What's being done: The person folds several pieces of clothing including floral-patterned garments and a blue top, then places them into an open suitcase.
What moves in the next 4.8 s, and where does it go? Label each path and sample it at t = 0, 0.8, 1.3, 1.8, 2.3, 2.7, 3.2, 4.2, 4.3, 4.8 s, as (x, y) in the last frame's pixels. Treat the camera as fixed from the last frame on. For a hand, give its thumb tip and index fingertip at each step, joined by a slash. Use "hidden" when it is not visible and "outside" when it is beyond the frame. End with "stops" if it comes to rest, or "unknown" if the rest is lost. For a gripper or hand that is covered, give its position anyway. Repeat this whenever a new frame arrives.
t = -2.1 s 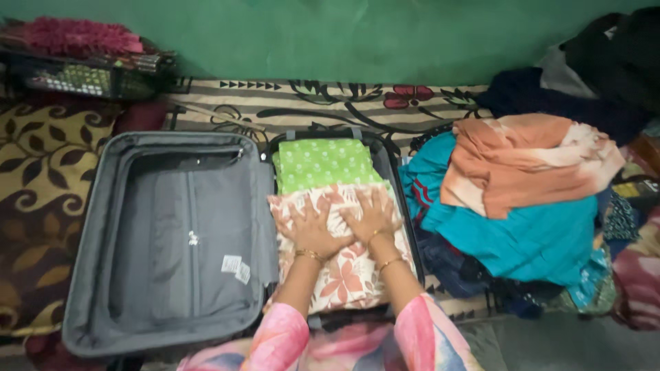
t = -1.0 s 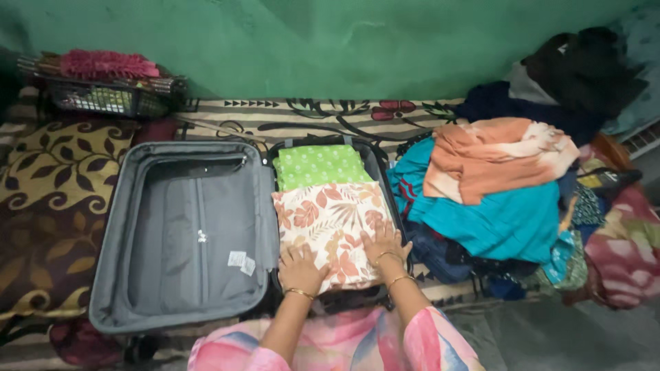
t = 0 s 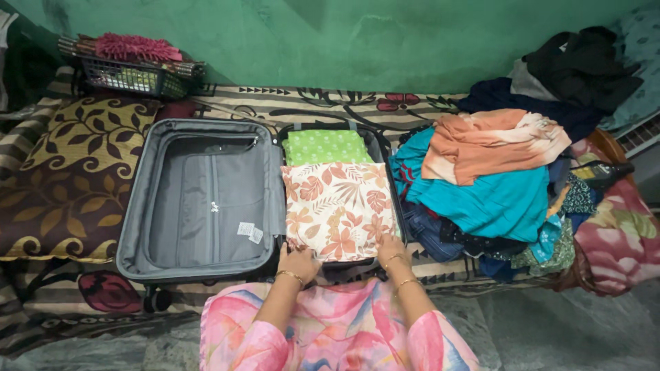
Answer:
orange and white tie-dye garment: (493, 143) (493, 143) (493, 143) (493, 143) (493, 143) (493, 143) (493, 143) (350, 189) (341, 196) (393, 212)
left hand: (317, 259)/(310, 253) (316, 283)/(310, 262) (309, 270)/(313, 264) (324, 276)/(316, 251) (327, 260)/(305, 234) (333, 267)/(308, 235) (322, 263)/(313, 232) (330, 253)/(308, 233) (323, 250)/(303, 234) (319, 205)/(328, 197)
right hand: (377, 246)/(382, 243) (382, 243)/(386, 248) (382, 250)/(382, 246) (385, 246)/(392, 237) (344, 235)/(371, 213) (345, 237)/(370, 214) (411, 191)/(419, 182) (303, 277)/(296, 258) (288, 305)/(282, 286) (448, 209)/(546, 185)

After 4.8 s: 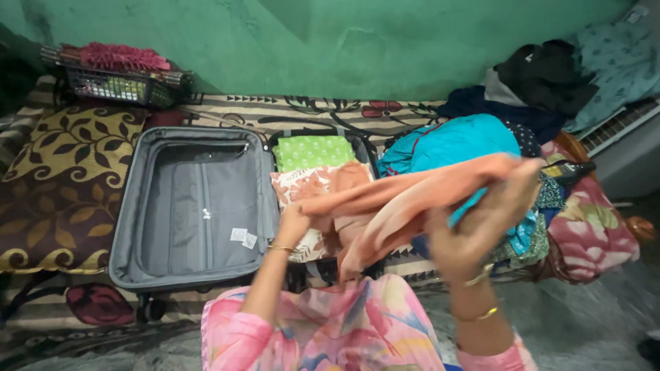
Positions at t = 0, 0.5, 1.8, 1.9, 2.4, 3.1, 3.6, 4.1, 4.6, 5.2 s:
orange and white tie-dye garment: (384, 209) (321, 190) (300, 231) (304, 219) (347, 178) (280, 220) (277, 246) (296, 205) (319, 190) (339, 110)
left hand: (310, 208)/(319, 200) (226, 131)/(236, 123) (367, 276)/(358, 267) (356, 254)/(345, 245) (267, 134)/(274, 161) (268, 163)/(281, 177) (264, 152)/(278, 163) (234, 194)/(263, 203) (223, 145)/(238, 137) (233, 44)/(203, 15)
right hand: (435, 202)/(517, 176) (454, 151)/(469, 126) (371, 171)/(363, 169) (386, 160)/(374, 153) (419, 143)/(422, 149) (281, 312)/(285, 304) (356, 175)/(321, 181) (380, 116)/(370, 119) (430, 97)/(410, 107) (457, 30)/(467, 35)

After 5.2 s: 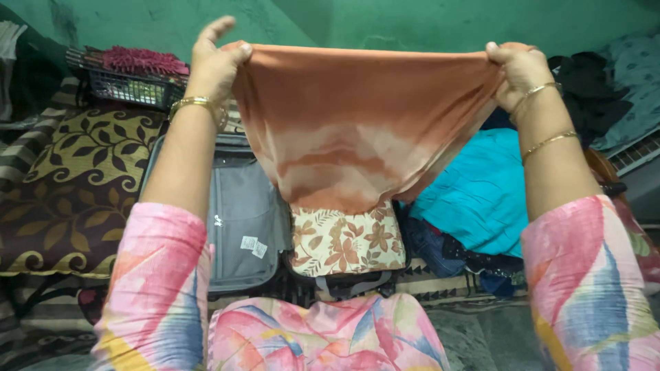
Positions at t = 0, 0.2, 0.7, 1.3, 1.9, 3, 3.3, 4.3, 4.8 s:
orange and white tie-dye garment: (356, 124) (358, 137) (354, 171) (371, 84) (337, 226) (328, 212) (330, 208) (329, 227) (328, 231)
left hand: (247, 52)/(218, 22) (247, 68)/(254, 42) (209, 65)/(201, 26) (230, 52)/(222, 31) (228, 312)/(227, 298) (286, 250)/(281, 218) (284, 256)/(284, 236) (263, 184)/(249, 163) (319, 250)/(314, 230)
right hand: (487, 41)/(498, 47) (480, 73)/(478, 78) (503, 88)/(491, 57) (535, 55)/(530, 19) (459, 275)/(457, 261) (382, 234)/(388, 205) (399, 233)/(400, 222) (404, 187)/(421, 175) (397, 241)/(411, 238)

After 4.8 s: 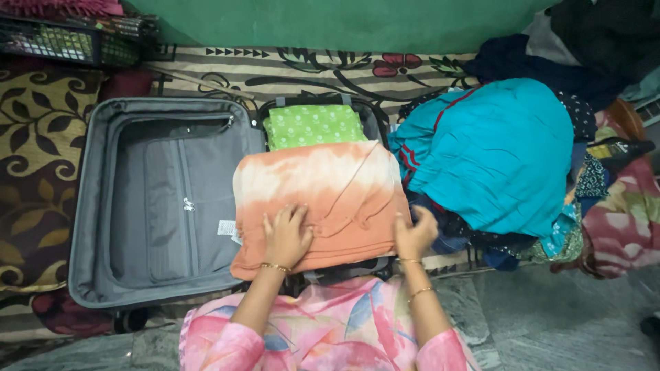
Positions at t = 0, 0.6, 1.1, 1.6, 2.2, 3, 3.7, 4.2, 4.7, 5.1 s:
orange and white tie-dye garment: (320, 206) (317, 212) (326, 214) (325, 211) (324, 211) (303, 220) (277, 224) (271, 225) (295, 226) (335, 164)
left hand: (310, 230)/(304, 207) (275, 230)/(273, 212) (278, 270)/(280, 257) (302, 278)/(283, 252) (305, 279)/(291, 251) (260, 243)/(264, 223) (241, 248)/(224, 224) (276, 274)/(241, 237) (278, 267)/(282, 243) (282, 252)/(262, 222)
right hand: (399, 214)/(416, 210) (369, 208)/(361, 205) (398, 241)/(397, 235) (421, 213)/(399, 228) (414, 215)/(409, 212) (347, 193)/(348, 188) (316, 230)/(323, 222) (296, 233)/(307, 219) (325, 231)/(323, 193) (336, 119)/(363, 97)

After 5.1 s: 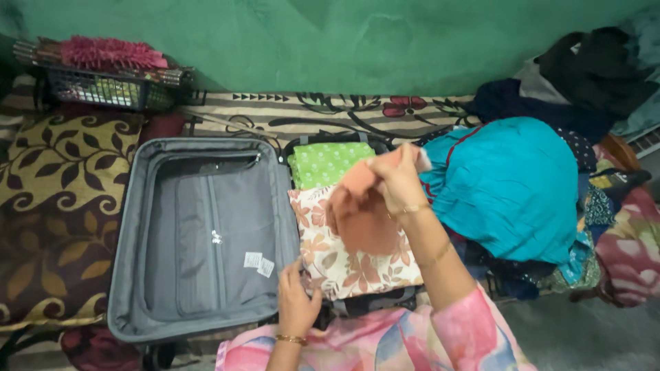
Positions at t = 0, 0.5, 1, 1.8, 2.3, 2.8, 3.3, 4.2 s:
orange and white tie-dye garment: (369, 201) (340, 159) (339, 169) (356, 164) (346, 165) (347, 170) (358, 172) (358, 172)
left hand: (317, 286)/(298, 257) (313, 279)/(296, 252) (314, 278)/(299, 253) (327, 182)/(320, 179) (346, 182)/(330, 162) (342, 188)/(325, 167) (343, 252)/(319, 229) (343, 289)/(328, 290)
right hand: (370, 162)/(390, 143) (329, 184)/(374, 175) (352, 202)/(377, 180) (389, 176)/(388, 164) (353, 179)/(363, 162) (358, 185)/(369, 171) (382, 238)/(397, 221) (396, 283)/(402, 285)

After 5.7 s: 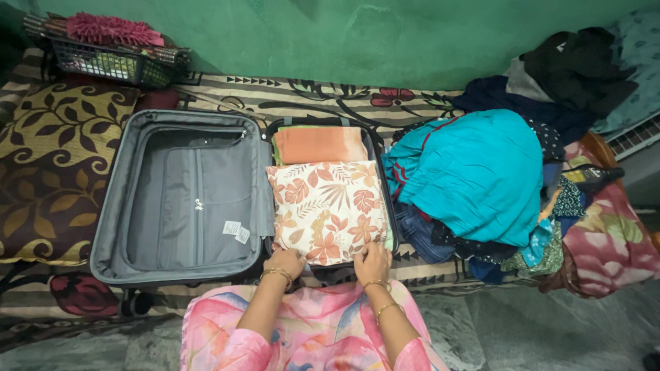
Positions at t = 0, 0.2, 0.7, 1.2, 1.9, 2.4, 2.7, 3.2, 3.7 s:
turquoise top with red trim: (469, 175) (469, 175) (469, 175) (469, 175) (431, 192) (331, 192) (289, 167) (200, 128) (241, 198)
left hand: (305, 259)/(298, 256) (305, 259)/(297, 258) (372, 248)/(356, 216) (371, 250)/(356, 220) (381, 248)/(365, 217) (279, 161)/(285, 163) (141, 50)/(174, 38) (45, 96)/(78, 73) (184, 225)/(154, 218)
right hand: (360, 253)/(365, 251) (366, 245)/(372, 237) (372, 250)/(375, 241) (442, 205)/(476, 189) (376, 230)/(382, 217) (352, 246)/(387, 213) (394, 201)/(400, 189) (409, 158)/(418, 153) (350, 246)/(345, 237)

